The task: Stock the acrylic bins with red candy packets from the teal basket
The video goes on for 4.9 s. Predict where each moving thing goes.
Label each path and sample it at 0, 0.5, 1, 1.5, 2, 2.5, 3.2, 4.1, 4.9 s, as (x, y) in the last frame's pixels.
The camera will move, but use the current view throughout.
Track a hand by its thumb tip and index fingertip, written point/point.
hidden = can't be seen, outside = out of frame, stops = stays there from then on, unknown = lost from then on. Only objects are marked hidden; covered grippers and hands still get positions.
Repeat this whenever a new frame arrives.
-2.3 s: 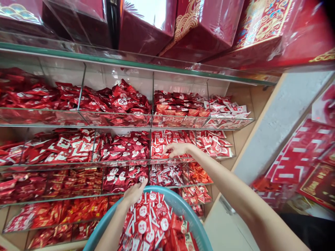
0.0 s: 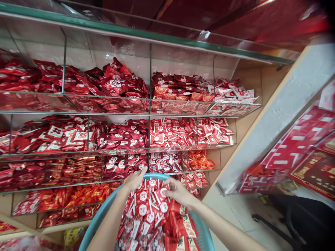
teal plastic basket: (148, 218) (148, 218) (148, 216) (148, 209) (149, 210) (148, 211) (148, 207) (148, 208) (148, 216)
red and white candy packet: (164, 192) (159, 192) (159, 192) (158, 198) hidden hidden hidden hidden hidden
red and white candy packet: hidden hidden hidden hidden hidden hidden (168, 138) (173, 135) (166, 185)
right hand: (163, 193)/(164, 186) (158, 191)/(161, 188) (160, 192)/(162, 192) (159, 196)/(161, 192) (169, 173)/(168, 175) (175, 132)/(174, 130) (166, 136)/(171, 131) (176, 138)/(173, 129) (169, 191)/(166, 182)

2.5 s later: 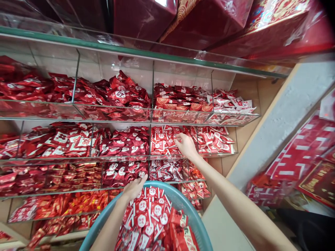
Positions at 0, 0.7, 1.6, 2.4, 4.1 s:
teal plastic basket: (148, 222) (148, 218) (148, 218) (147, 228) (150, 213)
red and white candy packet: hidden (169, 146) (174, 142) (166, 194) hidden
right hand: (176, 139)/(175, 138) (167, 144)/(172, 138) (177, 146)/(174, 136) (170, 201)/(166, 191) (161, 141)/(159, 133)

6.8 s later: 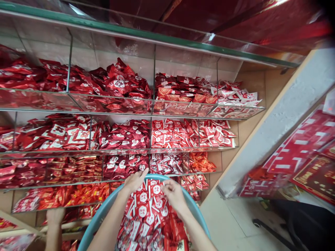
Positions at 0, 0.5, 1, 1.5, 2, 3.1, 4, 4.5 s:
teal plastic basket: (147, 219) (146, 219) (148, 211) (149, 209) (149, 206) (148, 219) stops
red and white candy packet: hidden hidden hidden hidden (166, 139) (159, 164) (162, 181) (161, 182)
right hand: (161, 185)/(163, 186) (157, 188)/(158, 189) (160, 188)/(161, 182) (169, 139)/(169, 140) (165, 140)/(165, 143) (161, 159)/(161, 161) (160, 185)/(162, 178) (161, 187)/(159, 180)

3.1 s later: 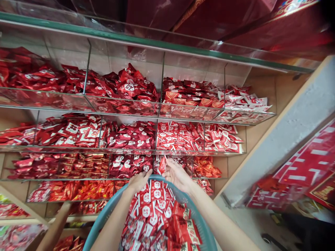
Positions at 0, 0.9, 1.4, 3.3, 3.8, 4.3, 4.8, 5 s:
red and white candy packet: (163, 165) (166, 183) (164, 184) hidden hidden hidden hidden hidden
red and white candy packet: hidden hidden hidden (162, 135) (171, 134) (167, 195) (165, 211) (165, 212)
right hand: (165, 160)/(166, 162) (164, 186)/(165, 180) (164, 188)/(162, 181) (166, 141)/(158, 134) (168, 141)/(168, 132) (165, 204)/(164, 189) (166, 220)/(165, 207) (164, 219)/(164, 206)

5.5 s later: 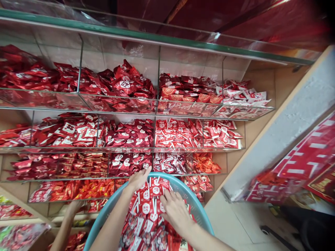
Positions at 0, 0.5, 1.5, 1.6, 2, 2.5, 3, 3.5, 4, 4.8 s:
teal plastic basket: (150, 218) (149, 219) (150, 219) (150, 219) (150, 220) (150, 215) (152, 207) stops
right hand: (163, 211)/(162, 201) (164, 211)/(163, 201) (160, 211)/(157, 199) (163, 212)/(158, 198) (170, 215)/(164, 203) (169, 229)/(164, 213) (183, 145)/(181, 146) (162, 136)/(169, 131) (163, 137)/(171, 131) (168, 137)/(173, 132)

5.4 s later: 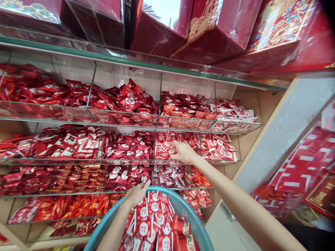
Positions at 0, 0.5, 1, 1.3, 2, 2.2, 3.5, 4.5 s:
teal plastic basket: (150, 224) (149, 230) (149, 237) (149, 232) (150, 222) (151, 221) (147, 242) (149, 233)
red and white candy packet: (173, 150) (165, 197) (161, 227) (159, 220) hidden hidden hidden hidden
red and white candy packet: hidden hidden hidden hidden hidden (180, 141) (176, 180) hidden
right hand: (172, 155)/(173, 148) (169, 205)/(170, 197) (166, 239)/(166, 227) (163, 237)/(162, 222) (183, 149)/(181, 145) (180, 141)/(181, 138) (185, 177)/(184, 182) (173, 194)/(174, 198)

